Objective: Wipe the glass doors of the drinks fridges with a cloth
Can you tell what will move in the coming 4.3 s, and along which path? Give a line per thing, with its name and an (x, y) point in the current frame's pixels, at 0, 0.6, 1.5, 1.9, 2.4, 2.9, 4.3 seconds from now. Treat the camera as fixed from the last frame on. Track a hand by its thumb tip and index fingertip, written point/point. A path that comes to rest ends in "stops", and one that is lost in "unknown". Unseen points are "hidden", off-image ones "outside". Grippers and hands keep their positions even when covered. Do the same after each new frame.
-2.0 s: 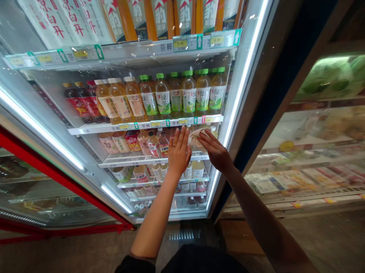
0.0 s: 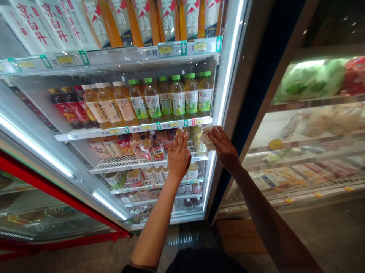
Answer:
white cleaning cloth: (208, 138) (208, 137) (215, 138) (220, 134) (219, 140) (219, 143) (215, 146)
left hand: (186, 150)/(186, 134) (187, 151)/(189, 135) (190, 152)/(190, 137) (191, 154)/(192, 138) (194, 158)/(194, 143) (197, 159)/(195, 144) (186, 155)/(182, 140)
right hand: (216, 143)/(208, 133) (215, 144)/(209, 134) (222, 145)/(216, 134) (225, 142)/(221, 130) (223, 147)/(218, 135) (224, 150)/(218, 138) (221, 152)/(213, 143)

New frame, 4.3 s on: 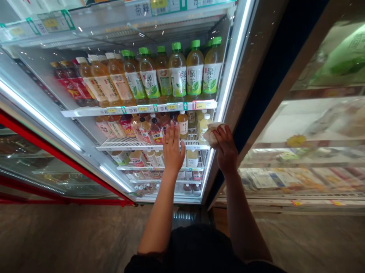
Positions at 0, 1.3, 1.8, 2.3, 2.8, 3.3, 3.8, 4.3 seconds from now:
white cleaning cloth: (213, 134) (199, 135) (204, 135) (199, 137) (195, 136) (198, 134) (204, 135) (193, 135)
left hand: (180, 141)/(176, 124) (166, 145)/(160, 132) (166, 144)/(160, 132) (170, 143)/(162, 132) stops
right hand: (219, 141)/(211, 130) (205, 144)/(197, 132) (209, 143)/(203, 132) (205, 146)/(197, 132) (202, 144)/(194, 132) (205, 144)/(198, 130) (211, 143)/(203, 130) (202, 145)/(192, 132)

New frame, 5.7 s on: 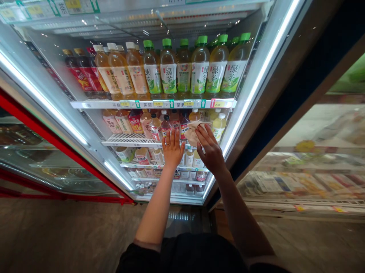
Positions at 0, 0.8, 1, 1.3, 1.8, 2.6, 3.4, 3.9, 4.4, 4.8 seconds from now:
white cleaning cloth: (194, 132) (190, 134) (182, 133) (170, 132) (173, 132) (174, 131) (177, 131) (173, 133) (172, 135) (170, 132)
left hand: (184, 142)/(178, 131) (176, 146)/(172, 133) (160, 143)/(154, 131) (145, 142)/(139, 132) (144, 143)/(143, 134) (150, 143)/(146, 133) (151, 142)/(146, 135) (154, 144)/(150, 136) (156, 146)/(154, 136) (156, 145)/(155, 136)
right hand: (200, 143)/(196, 128) (195, 142)/(189, 130) (187, 143)/(179, 130) (175, 142)/(166, 129) (175, 142)/(168, 130) (175, 141)/(174, 127) (180, 142)/(173, 131) (174, 142)/(169, 132) (170, 141)/(167, 132) (169, 140)/(166, 130)

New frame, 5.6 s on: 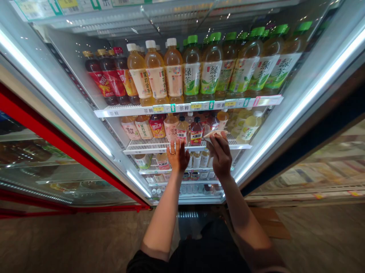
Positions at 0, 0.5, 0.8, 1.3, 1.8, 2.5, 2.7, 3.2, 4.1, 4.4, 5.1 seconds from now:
white cleaning cloth: (214, 137) (212, 138) (214, 136) (210, 134) (205, 133) (205, 134) (202, 136) (197, 137) (190, 137) (183, 133) (183, 129)
left hand: (186, 150)/(183, 140) (185, 151)/(182, 141) (185, 150)/(181, 140) (185, 150)/(180, 140) (185, 150)/(180, 141) (184, 150)/(180, 140) (182, 153)/(181, 142) (170, 148)/(165, 138) stops
right hand: (212, 147)/(213, 137) (210, 148)/(210, 138) (212, 145)/(211, 134) (208, 144)/(206, 132) (206, 146)/(201, 134) (205, 147)/(204, 133) (204, 148)/(200, 135) (200, 149)/(194, 135) (191, 148)/(184, 135) (186, 146)/(178, 130) (185, 143)/(177, 127)

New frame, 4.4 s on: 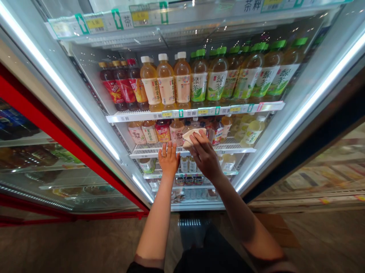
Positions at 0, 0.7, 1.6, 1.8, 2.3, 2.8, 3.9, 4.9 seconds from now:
white cleaning cloth: (193, 137) (193, 133) (195, 140) (193, 142) (184, 142) (182, 142) (173, 135) (165, 137)
left hand: (178, 152)/(174, 143) (176, 153)/(172, 144) (169, 155)/(162, 145) (162, 154)/(156, 145) (152, 156)/(149, 147) (155, 156)/(151, 147) (155, 156)/(152, 147) (153, 158)/(154, 148)
right hand: (195, 149)/(188, 134) (195, 146)/(188, 131) (197, 151)/(197, 135) (197, 153)/(191, 139) (186, 153)/(181, 141) (184, 153)/(179, 140) (178, 148)/(170, 133) (172, 148)/(160, 133)

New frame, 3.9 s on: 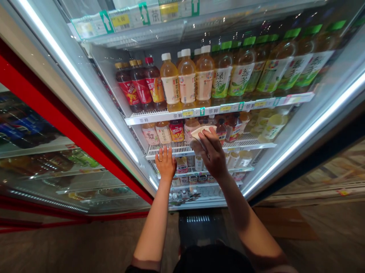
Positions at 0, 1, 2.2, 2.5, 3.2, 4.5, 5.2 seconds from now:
white cleaning cloth: (201, 134) (193, 137) (185, 138) (182, 141) (173, 140) (179, 138) (174, 138)
left hand: (172, 156)/(169, 147) (171, 159)/(171, 148) (160, 154)/(156, 143) (160, 154)/(157, 143) (161, 154)/(159, 143) stops
right hand: (204, 148)/(199, 132) (198, 148)/(190, 134) (190, 149)/(181, 134) (187, 152)/(177, 139) (178, 151)/(169, 137) (179, 147)/(175, 134) (183, 148)/(170, 136)

